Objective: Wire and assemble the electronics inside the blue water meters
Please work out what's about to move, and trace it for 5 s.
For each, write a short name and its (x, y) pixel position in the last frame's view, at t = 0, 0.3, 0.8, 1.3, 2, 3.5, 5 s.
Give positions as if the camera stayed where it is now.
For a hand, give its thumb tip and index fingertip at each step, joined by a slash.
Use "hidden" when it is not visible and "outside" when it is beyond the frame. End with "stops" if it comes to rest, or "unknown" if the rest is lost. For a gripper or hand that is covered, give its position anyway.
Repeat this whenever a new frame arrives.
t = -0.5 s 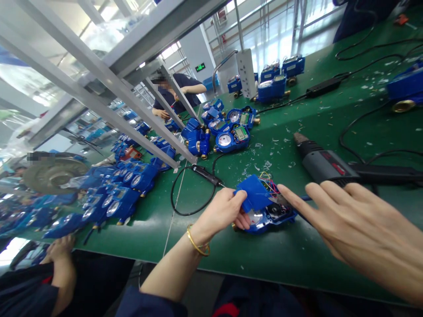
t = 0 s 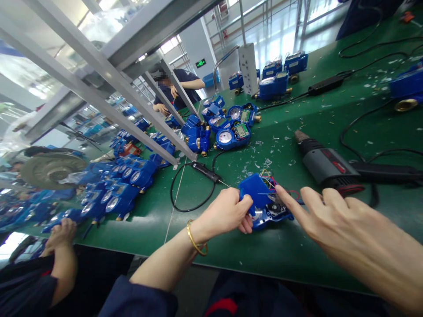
blue-handled cutting pliers: (294, 203) (291, 203) (321, 190) (305, 224) (304, 230) (314, 228) (323, 188)
blue plastic electronics cover: (254, 193) (250, 192) (256, 195) (255, 197) (259, 204) (263, 199) (259, 195)
left hand: (251, 202)/(251, 225) (247, 200)/(248, 221) (245, 199)/(249, 222) (256, 197)/(255, 220) (262, 206)/(258, 221) (265, 201)/(263, 223) (259, 198)/(262, 214)
right hand: (319, 211)/(280, 187) (322, 208)/(277, 188) (325, 203)/(298, 172) (321, 234)/(297, 199) (314, 240)/(293, 200) (327, 232)/(302, 195) (306, 193)/(302, 177)

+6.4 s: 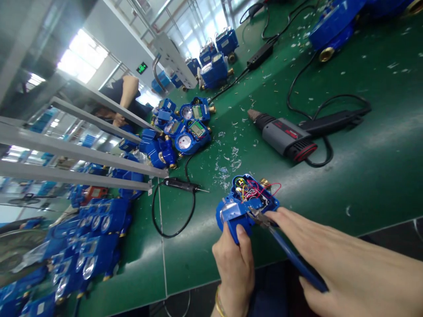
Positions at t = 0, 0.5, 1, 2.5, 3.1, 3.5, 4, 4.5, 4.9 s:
blue-handled cutting pliers: (283, 243) (288, 252) (284, 247) (269, 227) (278, 236) (274, 234) (277, 232) (277, 230) (283, 232)
blue plastic electronics cover: (239, 217) (241, 219) (240, 219) (233, 210) (233, 210) (234, 209) (237, 214) (237, 214) (235, 212)
left hand: (237, 227)/(242, 233) (241, 227)/(246, 235) (243, 227)/(246, 235) (230, 218)/(235, 223) (231, 218)/(236, 226) (233, 218)/(236, 225) (237, 221)/(240, 227) (235, 221)/(238, 227) (232, 220)/(235, 226)
right hand: (301, 262)/(266, 220) (308, 271)/(272, 225) (304, 273)/(267, 231) (279, 241)/(256, 207) (291, 256)/(260, 215) (286, 257)/(255, 217) (292, 261)/(255, 224) (291, 256)/(262, 224) (304, 262)/(268, 232)

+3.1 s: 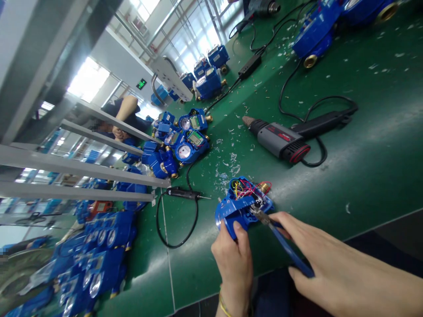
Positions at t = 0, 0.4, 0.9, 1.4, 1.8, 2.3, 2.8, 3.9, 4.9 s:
blue-handled cutting pliers: (279, 238) (275, 236) (278, 235) (278, 232) (284, 234) (278, 225) (275, 231) (278, 234) (273, 228)
right hand: (294, 257)/(260, 218) (288, 259)/(256, 220) (294, 262)/(257, 228) (293, 258)/(264, 227) (306, 263)/(270, 235) (306, 248)/(270, 213) (297, 256)/(265, 219) (297, 261)/(267, 218) (288, 248)/(261, 216)

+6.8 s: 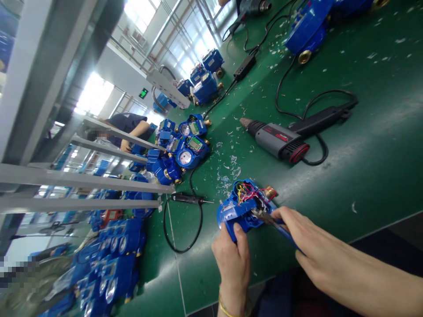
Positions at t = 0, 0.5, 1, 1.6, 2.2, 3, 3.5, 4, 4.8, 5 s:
blue-handled cutting pliers: (278, 227) (272, 229) (273, 232) (276, 237) (280, 227) (275, 214) (287, 220) (277, 212) (278, 211) (275, 210)
blue plastic electronics cover: (236, 217) (236, 219) (236, 221) (237, 223) (236, 217) (246, 225) (239, 215) stops
left hand: (233, 224)/(238, 230) (234, 226)/(239, 232) (235, 226)/(240, 232) (235, 226)/(241, 234) (233, 224)/(237, 230) (240, 229)/(245, 236) (237, 222)/(240, 229) (235, 222)/(239, 230) (234, 221)/(239, 233) (233, 221)/(238, 236)
right hand: (300, 246)/(269, 216) (299, 258)/(264, 227) (300, 262)/(278, 257) (296, 261)/(262, 228) (296, 237)/(272, 218) (290, 224)/(270, 213) (298, 222)/(273, 205) (284, 213)/(265, 206) (288, 212)/(270, 205) (287, 209)/(271, 208)

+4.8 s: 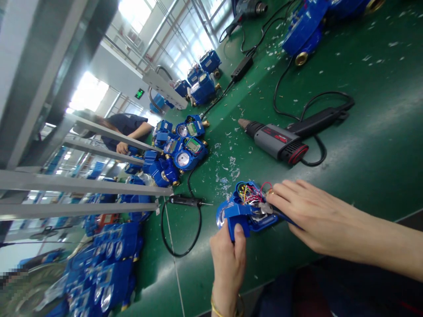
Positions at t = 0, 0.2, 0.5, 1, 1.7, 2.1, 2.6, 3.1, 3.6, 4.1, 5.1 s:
blue-handled cutting pliers: (279, 214) (276, 212) (272, 212) (273, 211) (270, 206) (268, 210) (269, 210) (271, 210) (269, 206) (276, 213) (273, 211)
left hand: (235, 225)/(239, 236) (233, 225)/(239, 239) (236, 225)/(240, 239) (235, 224)/(239, 238) (234, 225)/(237, 241) (235, 229)/(237, 243) (233, 227)/(235, 243) (233, 224)/(234, 241) (233, 224)/(236, 239) stops
right hand: (289, 214)/(271, 208) (288, 211)/(272, 211) (287, 213)/(270, 213) (290, 214)/(271, 209) (296, 215)/(263, 202) (294, 220)/(265, 210) (290, 215)/(269, 215) (290, 215)/(268, 208) (287, 213)/(272, 216) (289, 216)/(275, 214) (283, 214)/(272, 213)

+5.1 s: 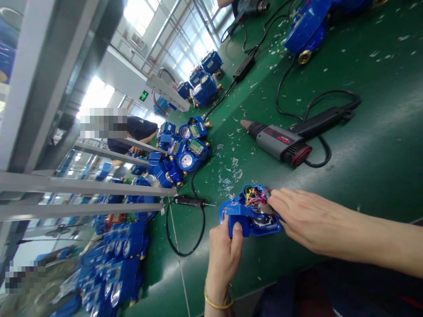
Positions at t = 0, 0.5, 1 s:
blue-handled cutting pliers: (275, 213) (298, 217) (352, 199)
left hand: (235, 222)/(238, 237) (235, 221)/(239, 239) (226, 216)/(250, 233)
right hand: (285, 216)/(274, 214) (300, 226)/(279, 214) (345, 208)/(329, 188)

